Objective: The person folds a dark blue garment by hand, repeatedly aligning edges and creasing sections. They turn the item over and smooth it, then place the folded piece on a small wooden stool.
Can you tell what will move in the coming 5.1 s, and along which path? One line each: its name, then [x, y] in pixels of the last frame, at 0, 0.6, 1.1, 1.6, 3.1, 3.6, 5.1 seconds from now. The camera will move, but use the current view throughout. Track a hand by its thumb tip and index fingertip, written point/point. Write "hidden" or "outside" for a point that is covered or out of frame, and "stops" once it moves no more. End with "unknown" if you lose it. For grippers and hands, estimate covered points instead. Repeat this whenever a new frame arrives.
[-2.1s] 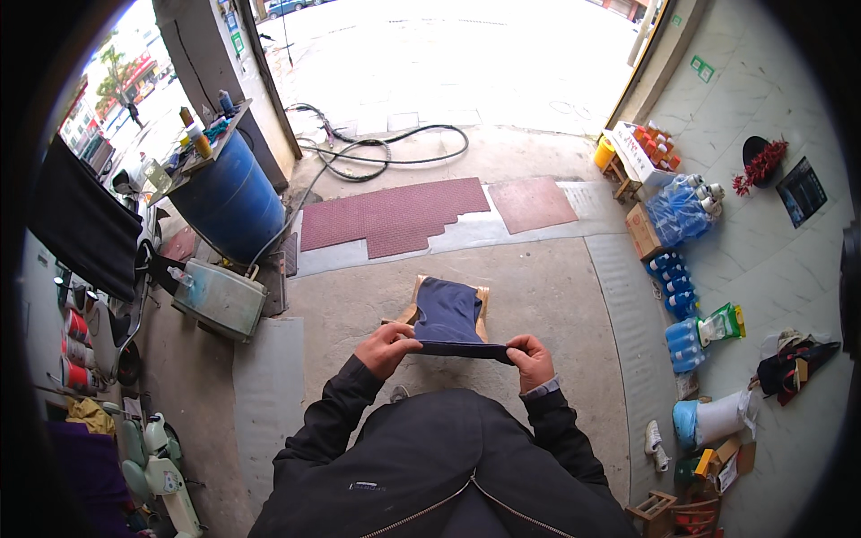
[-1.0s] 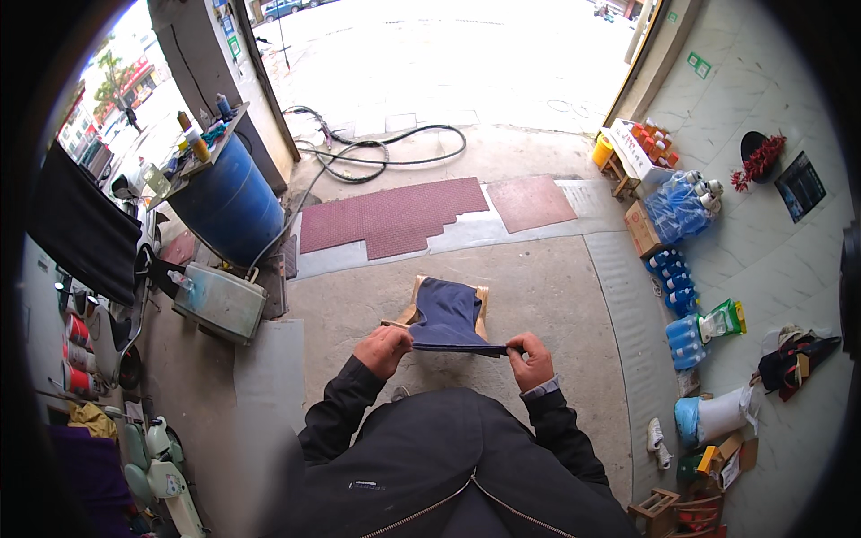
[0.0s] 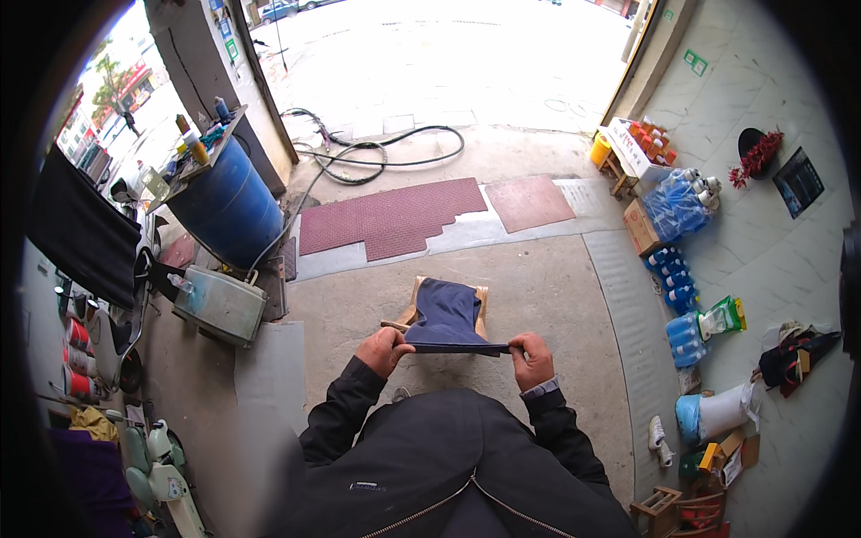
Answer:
left hand: [414, 349]/[397, 343] [415, 355]/[405, 341] [412, 344]/[407, 337] [407, 331]/[404, 325] [401, 329]/[409, 330] [429, 349]/[421, 339] [452, 374]/[441, 354]
right hand: [513, 347]/[514, 345] [518, 344]/[519, 342] [519, 343]/[520, 341] [512, 347]/[512, 344] [489, 354]/[501, 343] [483, 359]/[487, 355] [466, 354]/[473, 356]

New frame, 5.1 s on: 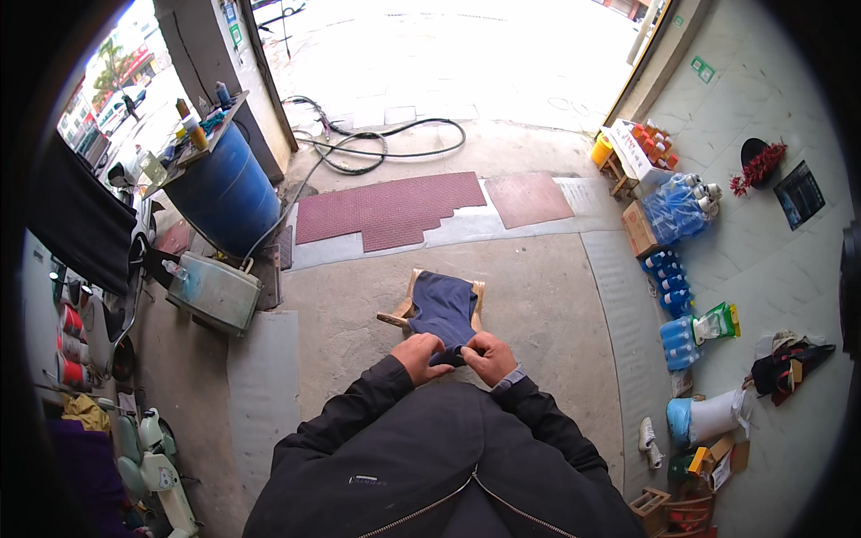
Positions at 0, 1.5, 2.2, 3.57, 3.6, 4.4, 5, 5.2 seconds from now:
left hand: [449, 369]/[439, 349] [443, 345]/[442, 334] [446, 348]/[445, 339] [430, 345]/[435, 332] [430, 343]/[434, 331] [428, 308]/[430, 307] stops
right hand: [465, 350]/[471, 352] [469, 342]/[472, 347] [474, 339]/[477, 345] [482, 345]/[484, 340] [483, 345]/[484, 340] [464, 356]/[464, 348] [453, 357]/[463, 349] [457, 352]/[464, 350]

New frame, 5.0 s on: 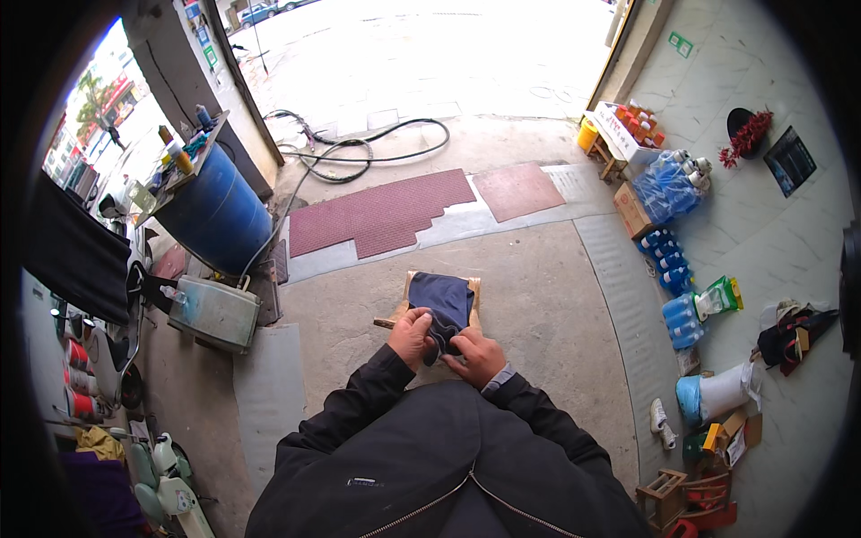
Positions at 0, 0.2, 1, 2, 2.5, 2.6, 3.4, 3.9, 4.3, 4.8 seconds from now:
left hand: [427, 313]/[430, 311] [425, 311]/[427, 309] [420, 302]/[419, 307] [445, 322]/[445, 317] [449, 332]/[451, 324] [451, 335]/[452, 324] [445, 347]/[452, 343] [449, 351]/[442, 334] [445, 345]/[444, 333] [450, 356]/[472, 342]
right hand: [448, 356]/[457, 348] [452, 352]/[458, 348] [444, 356]/[453, 352] [456, 342]/[466, 333] [456, 333]/[459, 323] [459, 332]/[461, 323] [488, 309]/[490, 304] stops

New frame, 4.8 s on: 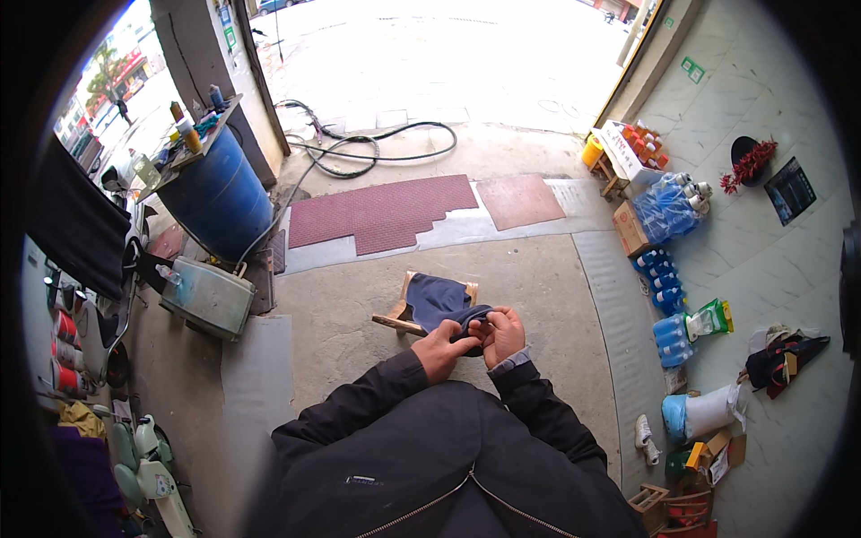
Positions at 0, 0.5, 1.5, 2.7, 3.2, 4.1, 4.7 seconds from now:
dark blue garment: [445, 307] [447, 310] [442, 314] [446, 311] [450, 310] [454, 310] [424, 289]
left hand: [452, 355]/[475, 342] [442, 358]/[451, 355] [442, 354]/[437, 340] [436, 347]/[432, 342] [434, 345]/[431, 342] [441, 350]/[436, 341] [418, 321]/[428, 305]
right hand: [491, 314]/[495, 308] [493, 320]/[496, 315] [482, 321]/[486, 318] [494, 333]/[495, 327] [493, 334]/[494, 330] [500, 337]/[498, 335] [476, 327]/[467, 317]

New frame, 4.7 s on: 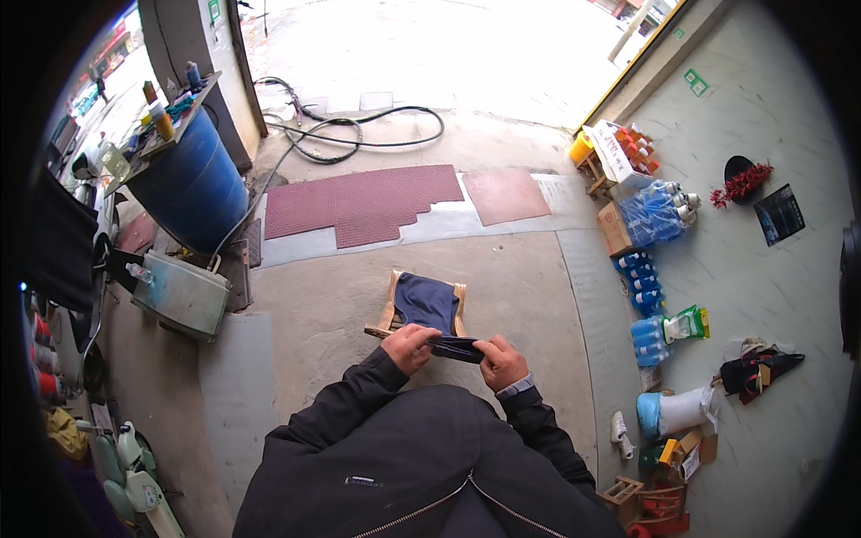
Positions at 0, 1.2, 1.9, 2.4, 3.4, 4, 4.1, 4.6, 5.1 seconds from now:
dark blue garment: [432, 315] [460, 322] [460, 321] [463, 315] [464, 317] [464, 320] stops
left hand: [426, 348]/[438, 333] [444, 340]/[455, 333] [443, 350]/[445, 339] [449, 343]/[452, 333] [452, 343]/[455, 333] [454, 348]/[451, 339] [458, 348]/[456, 340] [454, 352]/[453, 340] [465, 374]/[467, 349]
right hand: [487, 356]/[478, 346] [500, 357]/[508, 356] [496, 357]/[494, 355] [497, 355]/[488, 347] [507, 351]/[508, 349] [509, 356]/[511, 352] stops

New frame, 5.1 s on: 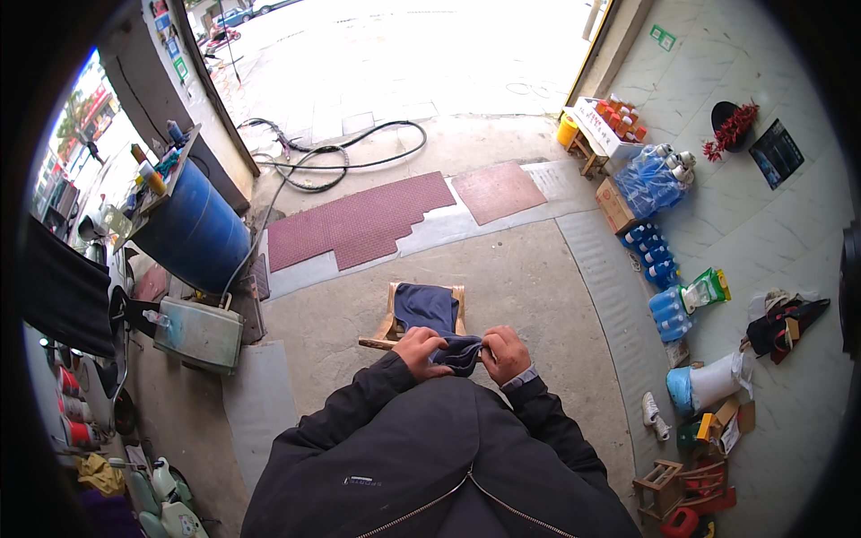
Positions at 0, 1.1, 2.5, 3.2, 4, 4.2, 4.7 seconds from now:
dark blue garment: [439, 323] [434, 316] [437, 316] [442, 316] [437, 293] [435, 313] [445, 318]
left hand: [446, 371]/[444, 346] [458, 359]/[450, 342] [435, 338]/[427, 333] [427, 324]/[427, 317] [412, 283]/[409, 273] [407, 290]/[405, 281] [424, 324]/[419, 316]
right hand: [485, 348]/[487, 344] [488, 327]/[492, 324] [490, 348]/[490, 341] [487, 337]/[487, 331] [488, 305]/[490, 298] [479, 309]/[482, 300] [489, 312]/[493, 305]

